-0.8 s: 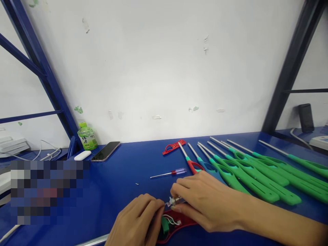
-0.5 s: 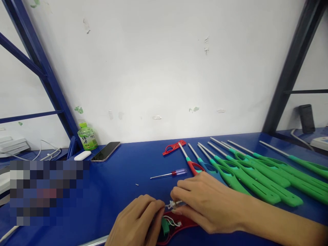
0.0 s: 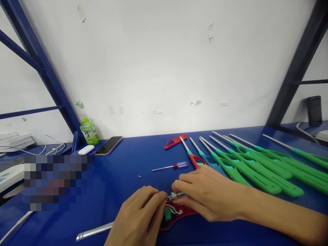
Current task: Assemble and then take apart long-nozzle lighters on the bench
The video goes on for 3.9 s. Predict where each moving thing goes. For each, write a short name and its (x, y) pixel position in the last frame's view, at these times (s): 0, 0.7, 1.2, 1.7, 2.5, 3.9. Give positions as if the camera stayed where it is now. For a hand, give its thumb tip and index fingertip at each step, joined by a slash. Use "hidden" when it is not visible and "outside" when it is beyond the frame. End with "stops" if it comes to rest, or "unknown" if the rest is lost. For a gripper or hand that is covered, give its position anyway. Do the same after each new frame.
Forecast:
left hand: (161, 199)/(169, 197) (163, 201)/(171, 203) (163, 201)/(170, 205) (163, 201)/(170, 203) (161, 200)/(169, 202) (161, 198)/(168, 199)
right hand: (180, 201)/(181, 198) (178, 200)/(180, 196) (178, 201)/(180, 197) (177, 200)/(180, 198) (179, 200)/(181, 196) (177, 194)/(176, 192)

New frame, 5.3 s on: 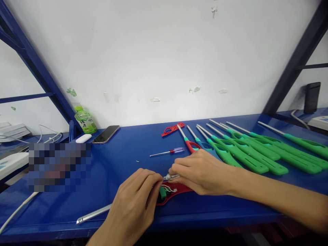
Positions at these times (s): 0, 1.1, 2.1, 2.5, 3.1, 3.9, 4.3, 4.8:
clear lighter fuel tank: (174, 176) (173, 179) (177, 176) (178, 177) (179, 180) (179, 183) stops
left hand: (157, 181)/(165, 183) (157, 181)/(165, 183) (140, 194)/(143, 196) (134, 196)/(143, 196) (147, 186)/(152, 182) (143, 191)/(156, 187) (143, 190)/(158, 187) (139, 194)/(158, 186)
right hand: (176, 176)/(174, 176) (175, 174)/(172, 175) (174, 184)/(174, 178) (175, 185)/(177, 180) (178, 185)/(178, 184) (183, 184)/(174, 185) (183, 187)/(175, 185) (185, 188)/(177, 186)

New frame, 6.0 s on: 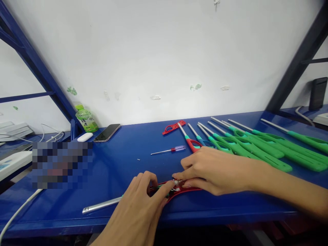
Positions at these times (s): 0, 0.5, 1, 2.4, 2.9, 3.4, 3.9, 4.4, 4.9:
red long-nozzle lighter with green trigger: (162, 188) (163, 188) (161, 184) (157, 184) (158, 187) (153, 191) (153, 189) (156, 190) (157, 190)
red lighter casing half: (174, 128) (174, 128) (174, 128) (163, 121) (170, 147) (160, 177) (162, 186) (164, 188) (168, 188)
left hand: (158, 198)/(174, 183) (155, 199)/(174, 186) (157, 193)/(170, 185) (154, 191)/(169, 180) (154, 189)/(161, 178) (132, 180)/(143, 171) (133, 186)/(143, 186) (132, 187)/(144, 193) (127, 192)/(143, 188)
right hand: (184, 184)/(177, 186) (185, 185)/(176, 182) (179, 158)/(186, 161) (160, 128)/(158, 123) (169, 143)/(159, 146) (160, 185)/(155, 168) (175, 191)/(164, 177) (177, 189)/(165, 178) (179, 193)/(167, 180)

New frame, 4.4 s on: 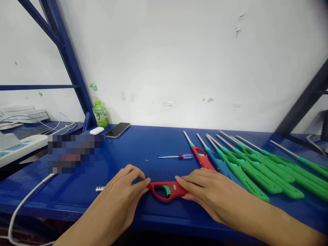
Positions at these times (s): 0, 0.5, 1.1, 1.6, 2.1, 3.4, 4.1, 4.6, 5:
red long-nozzle lighter with green trigger: (163, 191) (165, 193) (170, 187) (170, 194) (173, 202) (166, 182) (165, 187) (187, 189) (187, 189)
red lighter casing half: (174, 190) (178, 191) (184, 189) (186, 195) (191, 204) hidden hidden hidden hidden
left hand: (142, 184)/(151, 193) (136, 189)/(150, 188) (145, 179)/(154, 163) (144, 186)/(159, 177) (142, 188)/(162, 183) (144, 186)/(157, 180) (154, 191)/(163, 185) (147, 155)/(146, 160) (147, 147)/(147, 153)
right hand: (185, 195)/(173, 182) (187, 199)/(175, 184) (194, 201)/(185, 179) (200, 213)/(185, 183) (202, 220)/(187, 191) (194, 198)/(185, 174) (191, 202)/(183, 186) (196, 171)/(187, 166) (187, 155)/(177, 154)

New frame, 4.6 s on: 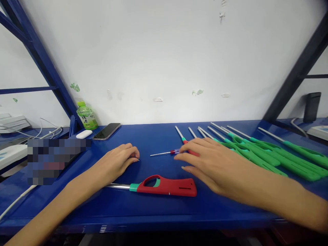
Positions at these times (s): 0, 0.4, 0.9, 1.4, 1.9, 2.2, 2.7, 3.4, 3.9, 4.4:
red long-nozzle lighter with green trigger: (155, 185) (155, 185) (155, 185) (155, 185) (155, 185) (155, 185) (155, 185) (155, 185) (143, 186) (142, 186)
small screwdriver with purple and red handle: (169, 153) (165, 153) (207, 135) (214, 139) (214, 141) (214, 142) (214, 142) (218, 145) (212, 152) (209, 153)
left hand: (137, 156)/(137, 161) (136, 148)/(137, 154) (172, 162)/(172, 174) (183, 165)/(184, 172) (182, 166)/(185, 172) (182, 167)/(185, 173) (181, 169)/(184, 175) (183, 172)/(187, 179) (189, 177)/(194, 187) (187, 176)/(191, 187)
right hand: (185, 168)/(177, 163) (178, 152)/(169, 151) (206, 114)/(204, 127) (214, 118)/(208, 132) (213, 121)/(209, 134) (212, 122)/(209, 135) (210, 128)/(207, 138) (215, 134)/(207, 146) (194, 162)/(190, 148) (190, 157)/(184, 143)

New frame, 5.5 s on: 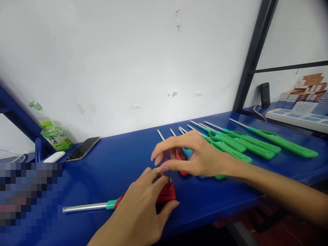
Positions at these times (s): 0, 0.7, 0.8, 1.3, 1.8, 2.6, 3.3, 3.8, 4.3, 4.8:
red long-nozzle lighter with green trigger: (159, 195) (159, 193) (159, 193) (158, 193) (159, 193) (155, 192) (162, 191) (163, 190) stops
left hand: (173, 200)/(172, 186) (171, 194)/(169, 186) (171, 194)/(169, 186) (170, 193)/(168, 187) (171, 192)/(168, 187) (164, 180)/(165, 191) (165, 178)/(170, 189) stops
right hand: (158, 172)/(152, 161) (158, 163)/(146, 157) (159, 158)/(141, 155) (161, 154)/(143, 157) (164, 156)/(148, 160) (158, 173)/(162, 168) (162, 157)/(145, 156) (159, 162)/(151, 158) (162, 155)/(139, 152) (160, 161)/(152, 161)

